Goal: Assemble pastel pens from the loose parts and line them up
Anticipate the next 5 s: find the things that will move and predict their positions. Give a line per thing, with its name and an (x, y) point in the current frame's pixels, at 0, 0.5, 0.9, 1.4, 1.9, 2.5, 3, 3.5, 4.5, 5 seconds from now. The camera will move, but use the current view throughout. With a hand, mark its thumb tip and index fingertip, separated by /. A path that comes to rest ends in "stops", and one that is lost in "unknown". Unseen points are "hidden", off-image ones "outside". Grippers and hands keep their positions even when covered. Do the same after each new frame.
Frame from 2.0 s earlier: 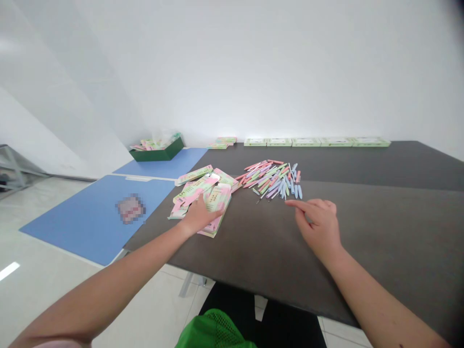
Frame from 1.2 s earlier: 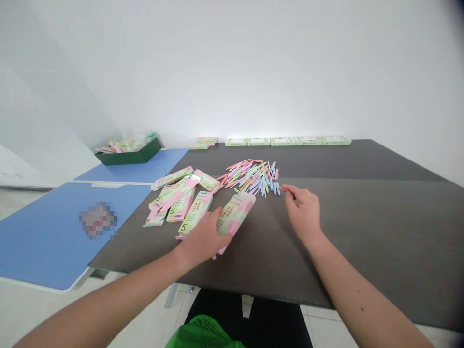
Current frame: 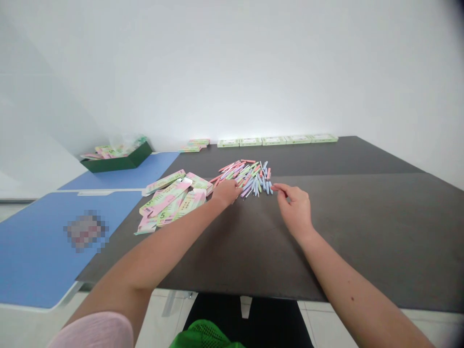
light blue pen barrel: hidden hidden (257, 196) (265, 195) (267, 193) (273, 190) (277, 192) (261, 204) (276, 215) (276, 195)
white pen refill: hidden hidden hidden (239, 195) (238, 196) (254, 207) (251, 198) (232, 196) (226, 198) (230, 197)
left hand: (242, 189)/(238, 190) (238, 187)/(237, 189) (250, 194)/(247, 196) (236, 200)/(232, 203) (231, 203)/(229, 209) (243, 219)/(241, 224) (236, 199)/(234, 199) (218, 190)/(218, 192) (207, 189)/(208, 190) (214, 190)/(215, 190)
right hand: (281, 193)/(272, 189) (280, 193)/(271, 190) (260, 204)/(258, 188) (267, 201)/(262, 198) (268, 199)/(263, 197) (268, 193)/(266, 204) (268, 194)/(264, 202) (257, 208)/(253, 210) (265, 216)/(258, 216) (270, 200)/(264, 198)

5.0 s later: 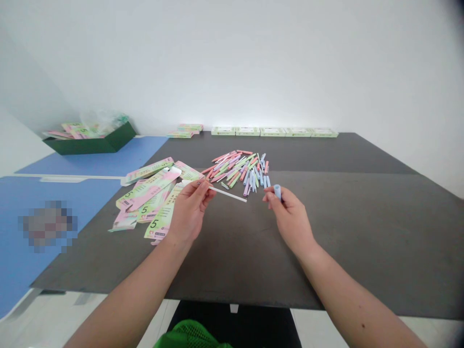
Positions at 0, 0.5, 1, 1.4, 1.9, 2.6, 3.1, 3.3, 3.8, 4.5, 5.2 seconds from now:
light blue pen barrel: (278, 192) (278, 191) (248, 181) (226, 185) (222, 184) (255, 188) (254, 201) (251, 202) (250, 201) (249, 199) (245, 202)
white pen refill: (227, 194) (211, 186) (197, 178) (197, 179) (196, 178) (226, 213) (229, 223) stops
small white pen clicker part: (225, 186) (225, 186) (225, 186) hidden hidden hidden (240, 207) (239, 211) (232, 202) stops
left hand: (208, 184)/(208, 184) (198, 179)/(198, 182) (184, 176)/(185, 178) (181, 174)/(184, 177) (181, 174)/(184, 177) (222, 197)/(221, 197) (230, 200)/(229, 195) (239, 203)/(243, 201) (232, 195)/(233, 195) stops
right hand: (270, 197)/(264, 195) (274, 196)/(270, 192) (244, 186)/(243, 188) (226, 189)/(230, 188) (228, 188)/(229, 188) (247, 192)/(252, 200) (243, 207)/(251, 212) (241, 209)/(249, 213) (240, 203)/(241, 208) (240, 202)/(242, 210) (242, 206)/(240, 209)

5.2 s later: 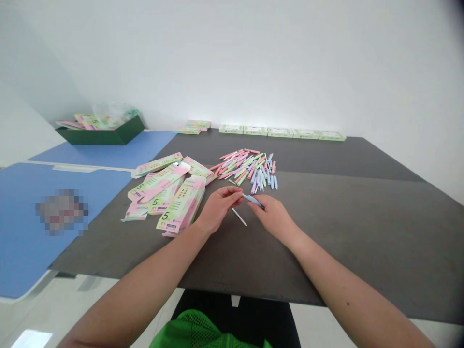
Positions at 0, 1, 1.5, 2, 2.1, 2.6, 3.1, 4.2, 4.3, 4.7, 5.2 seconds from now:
light blue pen barrel: (253, 200) (256, 202) (264, 194) (266, 200) (269, 201) (268, 209) (263, 207) (254, 205) (254, 204) (256, 203) (252, 207)
white pen refill: (239, 217) (240, 207) (245, 194) (242, 192) (236, 189) (233, 195) (238, 200) stops
left hand: (242, 193)/(242, 192) (229, 207)/(229, 209) (234, 196)/(234, 199) (225, 186)/(225, 185) (217, 181)/(218, 181) (208, 185)/(211, 186) (222, 196)/(223, 195) (229, 185)/(229, 191) stops
right hand: (251, 204)/(248, 206) (251, 207)/(249, 208) (258, 198)/(254, 192) (255, 203)/(250, 198) (256, 203)/(251, 200) (255, 207)/(251, 208) (256, 206)/(248, 204) (250, 205)/(247, 210) (250, 205)/(246, 209) (251, 205)/(248, 210) (246, 208)/(242, 209)

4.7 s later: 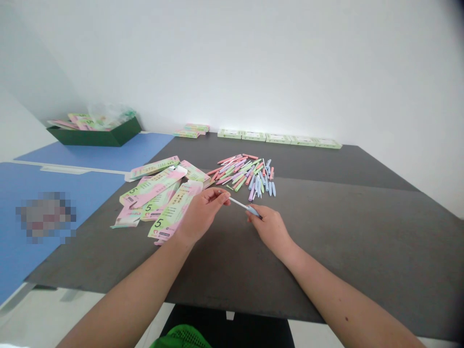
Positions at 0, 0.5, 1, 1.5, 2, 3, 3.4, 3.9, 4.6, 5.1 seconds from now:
light blue pen barrel: (254, 211) (250, 214) (254, 204) (279, 188) (281, 186) (261, 196) (259, 198) (258, 199) (258, 199) (251, 205)
white pen refill: (239, 203) (236, 204) (249, 199) (286, 178) (286, 177) (256, 192) (254, 192) (253, 194) (253, 195) hidden
light blue pen grip section: hidden hidden hidden hidden hidden (234, 183) (231, 182) (230, 185) (230, 186) (237, 198)
left hand: (229, 194)/(230, 200) (229, 193)/(229, 197) (247, 191)/(245, 196) (254, 182)/(253, 183) (254, 184)/(251, 184) (228, 184)/(229, 184) (226, 183)/(226, 183) (226, 184)/(226, 185) (227, 185)/(226, 186) (244, 199)/(243, 198)
right hand: (250, 212)/(246, 218) (244, 216)/(240, 216) (252, 204)/(246, 211) (281, 186)/(274, 190) (282, 185)/(275, 188) (261, 198)/(256, 203) (261, 199)/(255, 204) (259, 201)/(254, 205) (259, 202)/(254, 205) (254, 209)/(247, 204)

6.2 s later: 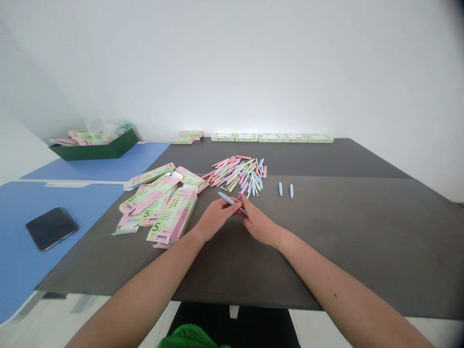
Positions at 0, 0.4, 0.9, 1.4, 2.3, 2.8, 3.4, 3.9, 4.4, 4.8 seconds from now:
light blue pen barrel: (241, 209) (248, 208) (252, 204) (251, 204) (247, 205) (255, 207) (257, 193) (254, 192) (237, 219) (237, 219)
white pen refill: hidden (228, 196) (229, 222) (229, 228) stops
small white pen clicker part: hidden hidden hidden hidden hidden hidden (243, 208) (233, 202) (231, 193) (241, 198)
light blue pen grip section: (226, 198) (208, 189) (224, 202) stops
left hand: (242, 204)/(245, 205) (225, 190)/(225, 192) (234, 211)/(231, 208) (238, 205)/(233, 199) (234, 200)/(241, 196) (238, 205)/(249, 206) (243, 208)/(246, 199) (230, 200)/(235, 194) (232, 197)/(232, 185) (243, 202)/(245, 189)
right hand: (245, 218)/(237, 194) (250, 215)/(239, 192) (253, 210)/(244, 188) (252, 211)/(244, 185) (248, 208)/(244, 205) (261, 204)/(257, 206) (266, 191)/(264, 191) (265, 191)/(262, 192) (245, 209)/(237, 209) (241, 209)/(239, 214)

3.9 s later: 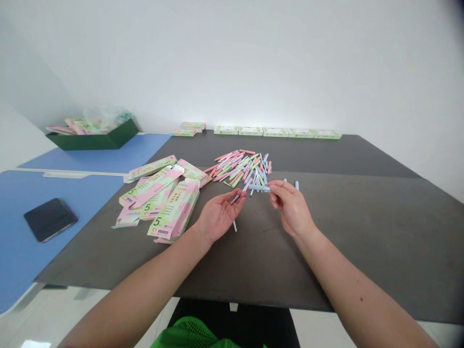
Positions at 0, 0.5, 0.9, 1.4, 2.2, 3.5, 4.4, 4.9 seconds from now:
light blue pen barrel: (260, 188) (241, 216) (241, 216) (239, 219) (245, 209) (246, 195) (254, 189) (240, 199)
white pen refill: (235, 226) (235, 226) (235, 226) (235, 226) (235, 226) (235, 226) (225, 219) (215, 189)
small white pen clicker part: (236, 198) (236, 188) (246, 194) (245, 195) (245, 198) hidden hidden hidden
light blue pen grip section: (229, 200) (229, 200) (229, 200) (229, 200) (229, 200) (229, 200) (231, 195) (203, 170)
left hand: (233, 196)/(240, 189) (236, 193)/(236, 180) (248, 198)/(250, 185) (247, 200)/(248, 187) (241, 195)/(241, 188) (235, 193)/(242, 184) (232, 199)/(228, 206) (209, 177)/(213, 179)
right hand: (271, 187)/(268, 188) (250, 206)/(241, 205) (245, 205)/(243, 210) (245, 204)/(247, 211) (253, 198)/(251, 203) (247, 203)/(240, 201) (253, 196)/(249, 194) (241, 209)/(236, 208)

